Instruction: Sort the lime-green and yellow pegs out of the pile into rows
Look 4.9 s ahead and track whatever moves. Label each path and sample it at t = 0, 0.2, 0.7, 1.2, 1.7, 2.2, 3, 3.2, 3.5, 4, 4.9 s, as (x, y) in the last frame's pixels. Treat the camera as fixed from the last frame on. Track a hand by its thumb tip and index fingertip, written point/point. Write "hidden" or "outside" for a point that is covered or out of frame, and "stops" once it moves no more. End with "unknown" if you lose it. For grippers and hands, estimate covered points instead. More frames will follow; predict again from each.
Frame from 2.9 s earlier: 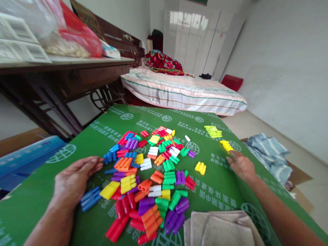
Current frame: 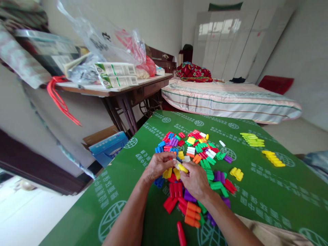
yellow two-peg block: (182, 167) (185, 168) (228, 158) (256, 164) (258, 171) (258, 171) (271, 163) (274, 160) (274, 157) stops
yellow peg block: (277, 162) (277, 162) (277, 162) (277, 162) (277, 162) (279, 164) (284, 171) (286, 173) (288, 176) stops
left hand: (178, 162)/(177, 160) (176, 161)/(175, 161) (173, 155)/(171, 154) (165, 149)/(164, 149) (158, 148)/(156, 147) stops
right hand: (184, 170)/(181, 173) (186, 171)/(181, 170) (226, 159)/(226, 151) (254, 162)/(255, 159) (267, 163)/(268, 164) (278, 168)/(277, 165) (271, 166)/(268, 158) (274, 162)/(277, 152) (274, 159)/(279, 148) (272, 158)/(279, 147) (240, 174)/(235, 163)

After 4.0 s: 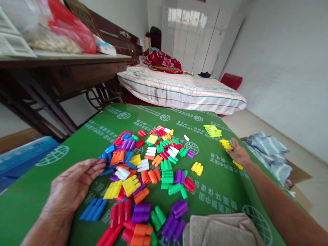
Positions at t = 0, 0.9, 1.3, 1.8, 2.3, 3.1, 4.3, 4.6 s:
yellow peg block: (238, 165) (238, 165) (239, 162) (234, 154) (233, 152) (234, 154) stops
right hand: (227, 150)/(232, 139) (201, 174)/(197, 162) (240, 165)/(239, 163) (235, 156)/(236, 156) (232, 154)/(235, 153) (222, 163)/(219, 162) (133, 198)/(126, 194) (126, 200)/(126, 190)

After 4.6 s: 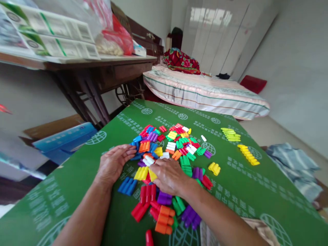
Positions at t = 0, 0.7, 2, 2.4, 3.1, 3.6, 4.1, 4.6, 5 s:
yellow peg block: (153, 174) (231, 166) (251, 149) (248, 148) stops
right hand: (154, 180)/(153, 173) (232, 171)/(225, 162) (253, 152)/(254, 145) (249, 152)/(249, 144) (248, 151)/(249, 144) (253, 145)/(255, 143) (219, 160)/(215, 157) (157, 208)/(158, 212) (162, 194)/(160, 197)

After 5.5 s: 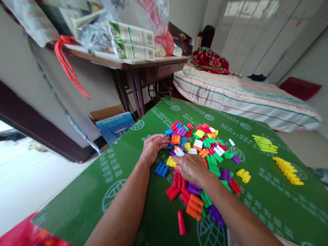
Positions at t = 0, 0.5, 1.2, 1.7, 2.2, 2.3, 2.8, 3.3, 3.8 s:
yellow peg block: (171, 162) (207, 162) (266, 186) (267, 184) (291, 173) (295, 171) (293, 170) (294, 173) (294, 173)
right hand: (179, 166)/(176, 166) (211, 169)/(206, 164) (272, 194)/(268, 188) (270, 190)/(271, 191) unknown

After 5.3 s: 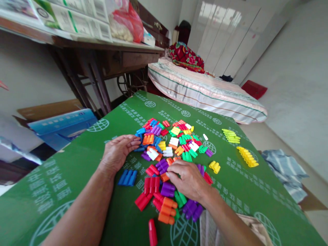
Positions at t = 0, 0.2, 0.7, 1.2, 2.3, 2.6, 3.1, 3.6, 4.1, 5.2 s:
yellow peg block: (175, 131) (175, 131) (175, 131) (174, 132) (226, 165) (224, 168) (224, 169) (223, 171) (223, 171) hidden
right hand: (170, 172)/(168, 180) (170, 171)/(169, 179) (177, 158)/(175, 163) (175, 137)/(173, 129) (224, 164)/(226, 164) (232, 171)/(227, 167) (233, 176)/(221, 168) (232, 176)/(223, 170) (231, 171)/(222, 165) (217, 167)/(211, 162)

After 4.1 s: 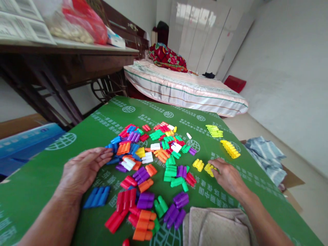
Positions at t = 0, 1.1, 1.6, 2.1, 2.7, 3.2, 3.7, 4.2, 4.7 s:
yellow peg block: (198, 165) (197, 163) (231, 137) (227, 141) stops
right hand: (214, 169)/(206, 164) (201, 167)/(195, 163) (231, 140)/(229, 137) (229, 144)/(227, 140) (229, 144)/(227, 141) (229, 144)/(228, 140) (227, 140)/(228, 141) (231, 137)/(231, 137) (228, 163)/(225, 159)

